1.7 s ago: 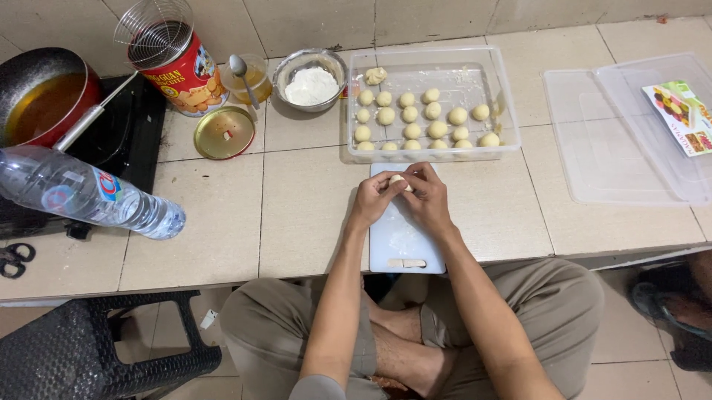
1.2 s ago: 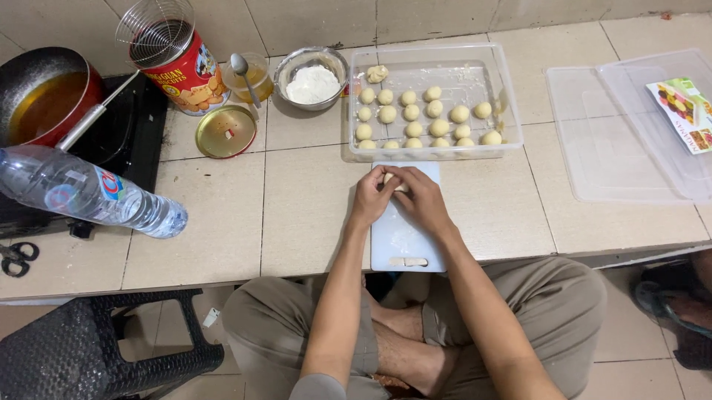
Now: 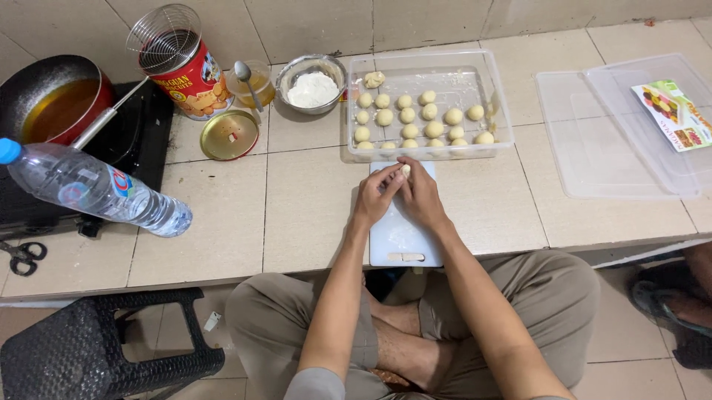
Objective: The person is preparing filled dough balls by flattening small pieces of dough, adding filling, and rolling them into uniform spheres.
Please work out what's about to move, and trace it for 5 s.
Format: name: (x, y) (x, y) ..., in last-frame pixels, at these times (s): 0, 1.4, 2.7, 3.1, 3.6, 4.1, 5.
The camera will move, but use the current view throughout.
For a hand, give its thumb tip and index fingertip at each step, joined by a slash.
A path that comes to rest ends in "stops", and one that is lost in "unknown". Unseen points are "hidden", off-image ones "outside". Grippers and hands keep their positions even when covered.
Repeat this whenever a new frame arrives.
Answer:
left hand: (403, 176)/(403, 167) (393, 174)/(400, 170) (396, 174)/(391, 170) (402, 175)/(393, 179) (407, 178)/(385, 178) (396, 175)/(389, 173) (387, 171)/(389, 164)
right hand: (399, 174)/(398, 158) (409, 163)/(407, 184) (397, 187)/(395, 163) (396, 181)/(393, 176) (396, 178)/(390, 176) (391, 188)/(398, 173) (389, 184)/(393, 160)

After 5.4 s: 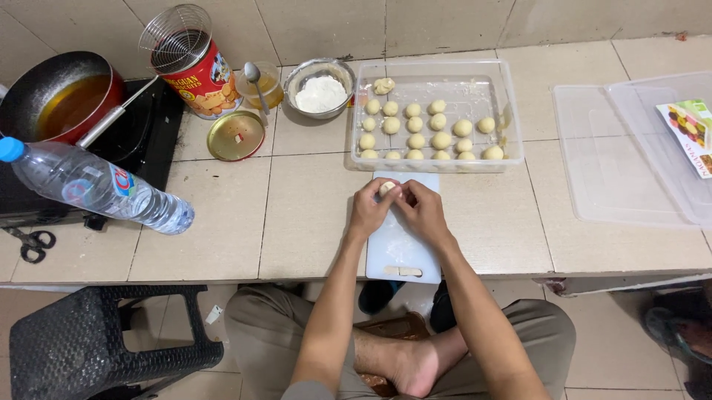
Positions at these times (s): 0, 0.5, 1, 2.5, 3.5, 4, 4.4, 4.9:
small piece of pale dough: (387, 189) (388, 184) (388, 185) (393, 188) (404, 183) (391, 193) (387, 191) (396, 191)
left hand: (401, 188)/(398, 184) (391, 181)/(388, 170) (394, 183)/(393, 188) (400, 188)/(401, 194) (402, 188)/(401, 181) (389, 179)/(395, 178) (391, 183)/(391, 188) (395, 185)/(395, 202)
right hand: (391, 192)/(395, 195) (391, 192)/(392, 187) (393, 191)/(397, 191) (388, 200)/(394, 172) (413, 172)/(391, 183) (391, 205)/(389, 172) (380, 213)/(389, 175) (392, 199)/(393, 181)

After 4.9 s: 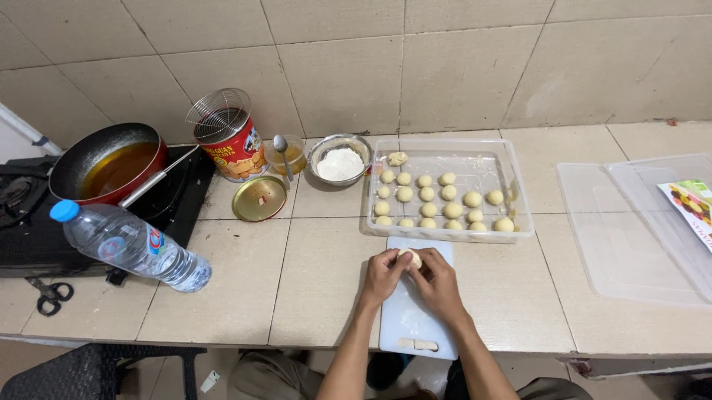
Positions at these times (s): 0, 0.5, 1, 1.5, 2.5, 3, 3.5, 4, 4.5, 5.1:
left hand: (410, 253)/(409, 270) (419, 258)/(408, 255) (410, 252)/(407, 268) (407, 251)/(405, 265) (404, 252)/(408, 262) (402, 249)/(407, 236) (399, 245)/(410, 245) (415, 256)/(413, 269) (415, 258)/(411, 271) (412, 257)/(413, 266)

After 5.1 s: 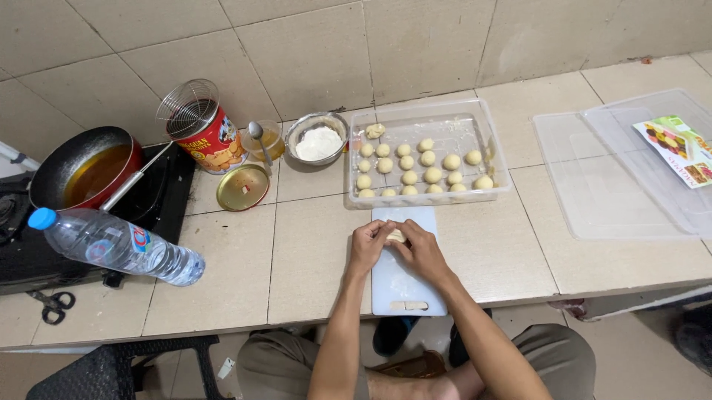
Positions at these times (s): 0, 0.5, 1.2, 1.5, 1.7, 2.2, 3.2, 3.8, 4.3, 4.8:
small piece of pale dough: (395, 234) (419, 219) (394, 218) (383, 217) (375, 218) (387, 230) (373, 225) (371, 226) (387, 214) (390, 210)
left hand: (391, 223)/(394, 231) (377, 216)/(396, 237) (373, 215)/(394, 222) (393, 225)/(388, 210) (382, 217)/(385, 213) (389, 220)/(392, 236) (383, 219)/(389, 225) (379, 219)/(390, 224) (406, 203)/(404, 216) (382, 207)/(404, 196)
right hand: (387, 240)/(387, 225) (413, 214)/(405, 207) (422, 201)/(417, 236) (395, 227)/(382, 203) (389, 227)/(386, 197) (386, 233)/(385, 224) (406, 234)/(391, 213) (405, 238)/(395, 205) (414, 214)/(407, 198) (393, 211)/(390, 203)

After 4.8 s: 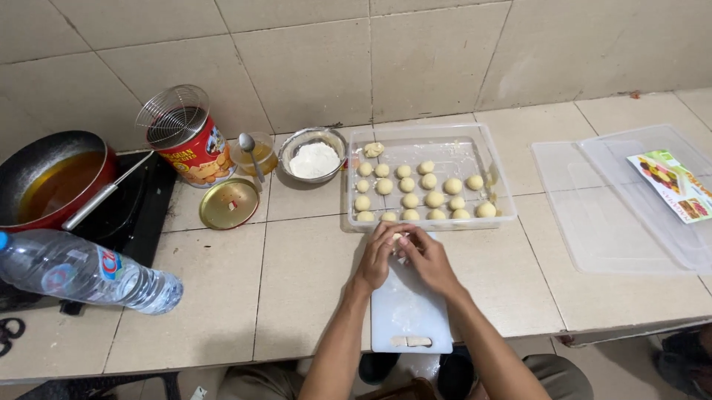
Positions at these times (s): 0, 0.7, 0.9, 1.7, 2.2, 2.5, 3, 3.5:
small piece of pale dough: (397, 238) (408, 232) (403, 229) (392, 243) (387, 238) (392, 241) (409, 248) hidden
left hand: (390, 236)/(413, 224) (405, 243)/(391, 222) (401, 237)/(395, 225) (393, 232)/(400, 239) (394, 231)/(397, 230) (394, 232)/(409, 248) (394, 248)/(377, 204) (364, 240)/(374, 216)
right hand: (400, 239)/(396, 230) (413, 234)/(404, 232) (405, 238)/(404, 222) (391, 253)/(393, 231) (392, 250)/(396, 226) (398, 248)/(397, 246) (389, 249)/(388, 242) (439, 235)/(433, 270)

